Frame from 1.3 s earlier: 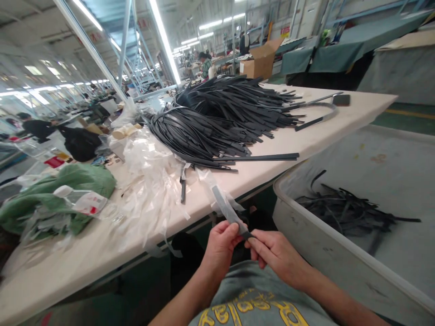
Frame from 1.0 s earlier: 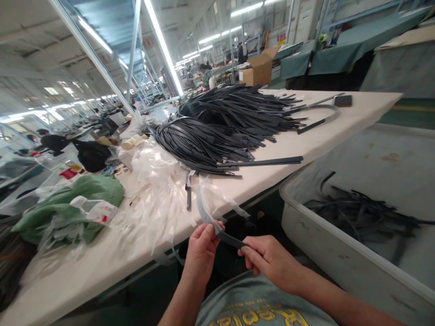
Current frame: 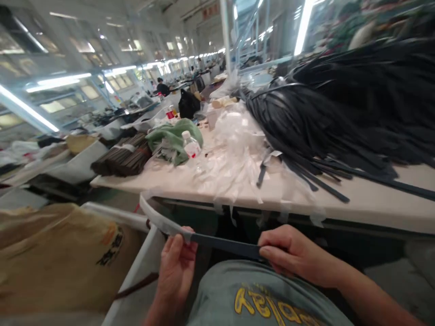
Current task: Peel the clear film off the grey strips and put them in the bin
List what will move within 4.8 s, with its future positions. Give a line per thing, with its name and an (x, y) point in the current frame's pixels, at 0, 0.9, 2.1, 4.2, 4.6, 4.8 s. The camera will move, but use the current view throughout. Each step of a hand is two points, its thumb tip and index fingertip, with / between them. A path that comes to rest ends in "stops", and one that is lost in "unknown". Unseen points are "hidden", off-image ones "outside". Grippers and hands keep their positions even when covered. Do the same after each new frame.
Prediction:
grey strip: (214, 243) (220, 240) (215, 278) hidden hidden hidden
clear film sleeve: (155, 216) (204, 233) (203, 278) hidden hidden hidden
clear film sleeve: hidden hidden hidden (287, 215) (297, 216) (293, 211)
left hand: (180, 237)/(179, 233) (208, 233)/(207, 236) (171, 224)/(176, 220) (298, 233)/(295, 235) (313, 253)/(306, 251) (312, 258)/(307, 257)
right hand: (258, 255)/(270, 272) (229, 253)/(217, 242) (259, 229)/(254, 241) outside (297, 229)/(294, 237) (292, 222)/(293, 231)

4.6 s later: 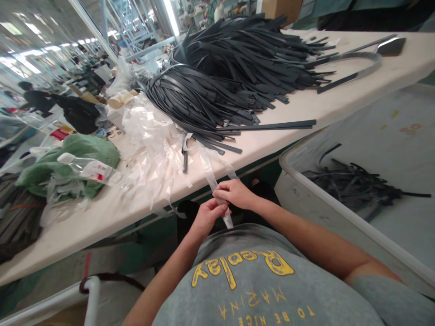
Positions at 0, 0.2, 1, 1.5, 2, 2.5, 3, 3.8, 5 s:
grey strip: (273, 128) (273, 128) (272, 124) (283, 130) (262, 190) (243, 194) (243, 200) (238, 204) (145, 266)
clear film sleeve: (213, 182) (210, 180) (199, 186) (207, 177) (206, 138) (218, 177) (207, 176) (209, 181) (61, 250)
left hand: (228, 204)/(228, 203) (228, 208)/(229, 208) (207, 197)/(211, 205) (212, 178)/(213, 181) (211, 146)/(213, 147) (231, 181)/(232, 182) (212, 175)/(214, 180) (218, 188)/(221, 190) (110, 267)/(117, 263)
right hand: (215, 192)/(217, 198) (212, 189)/(215, 195) (257, 128)/(260, 123) (257, 130)/(262, 136) (306, 221)/(301, 227) (240, 201)/(239, 209) (258, 214)/(253, 219) (251, 210)/(244, 206) (189, 261)/(174, 248)

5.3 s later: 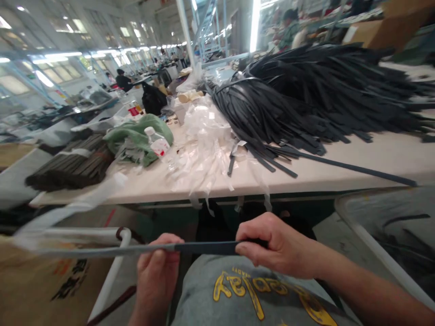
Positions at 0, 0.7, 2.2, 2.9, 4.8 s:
grey strip: (194, 247) (204, 238) (197, 244) (188, 273) hidden
clear film sleeve: (48, 235) (175, 237) (186, 234) (175, 250) hidden
left hand: (166, 250)/(169, 246) (188, 235)/(190, 235) (185, 233)/(192, 231) (172, 231)/(175, 224) (281, 218)/(278, 219)
right hand: (239, 250)/(248, 263) (214, 237)/(204, 231) (194, 241)/(188, 250) (222, 199)/(215, 207) (427, 239)/(408, 229)

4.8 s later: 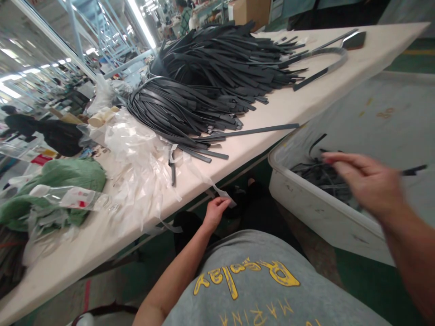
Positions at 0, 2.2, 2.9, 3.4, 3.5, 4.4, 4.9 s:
grey strip: (257, 130) (243, 206) (244, 198) (240, 206) (242, 206) (248, 207) (205, 243)
clear film sleeve: (216, 188) (208, 188) (205, 189) (206, 190) (201, 190) (187, 195) (23, 317)
left hand: (231, 201)/(231, 203) (218, 186)/(224, 187) (198, 183)/(205, 186) (215, 196)/(221, 197) (213, 197)/(219, 197) (218, 212)/(229, 208) (109, 319)/(121, 305)
right hand: (308, 170)/(299, 167) (279, 228)/(269, 218) (259, 220)/(253, 225) (242, 221)/(242, 229) (246, 224)/(240, 219) (254, 228)/(242, 206) (204, 257)/(180, 247)

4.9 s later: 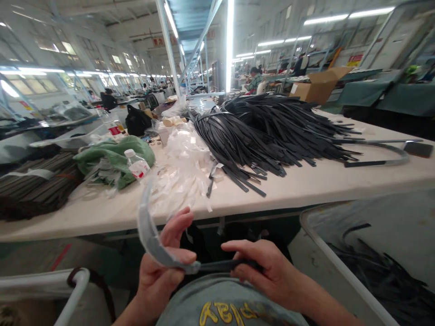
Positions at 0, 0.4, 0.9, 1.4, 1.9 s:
grey strip: (212, 266) (189, 272) (181, 257) (180, 264) (172, 266)
clear film sleeve: (148, 228) (127, 271) (143, 263) (157, 258) (162, 263)
left hand: (191, 263)/(198, 258) (157, 269)/(162, 264) (154, 260)/(156, 256) (161, 257)/(164, 255) (158, 259)/(167, 254)
right hand: (241, 268)/(226, 246) (208, 271)/(191, 255) (193, 254)/(181, 240) (183, 281)/(165, 273) (172, 265)/(168, 272)

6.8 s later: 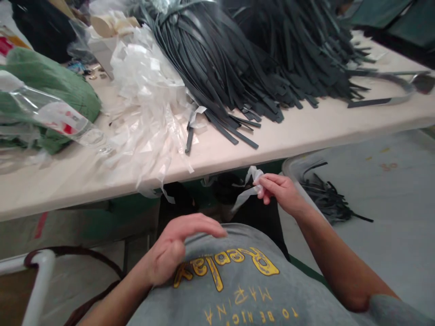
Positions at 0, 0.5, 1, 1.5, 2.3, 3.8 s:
clear film sleeve: (250, 186) (243, 190) (234, 184) (244, 196) (213, 219) (237, 190)
grey strip: hidden hidden hidden hidden (244, 135) (266, 235)
left hand: (183, 227)/(208, 233) (243, 220)/(239, 201) (230, 202)/(233, 203) (227, 235)/(229, 228) (220, 236)/(216, 237) (243, 191)/(241, 193)
right hand: (258, 180)/(254, 186) (251, 193)/(241, 201) (249, 166)/(239, 171) (264, 163)/(256, 164) (257, 155)/(254, 151) (299, 240)/(292, 234)

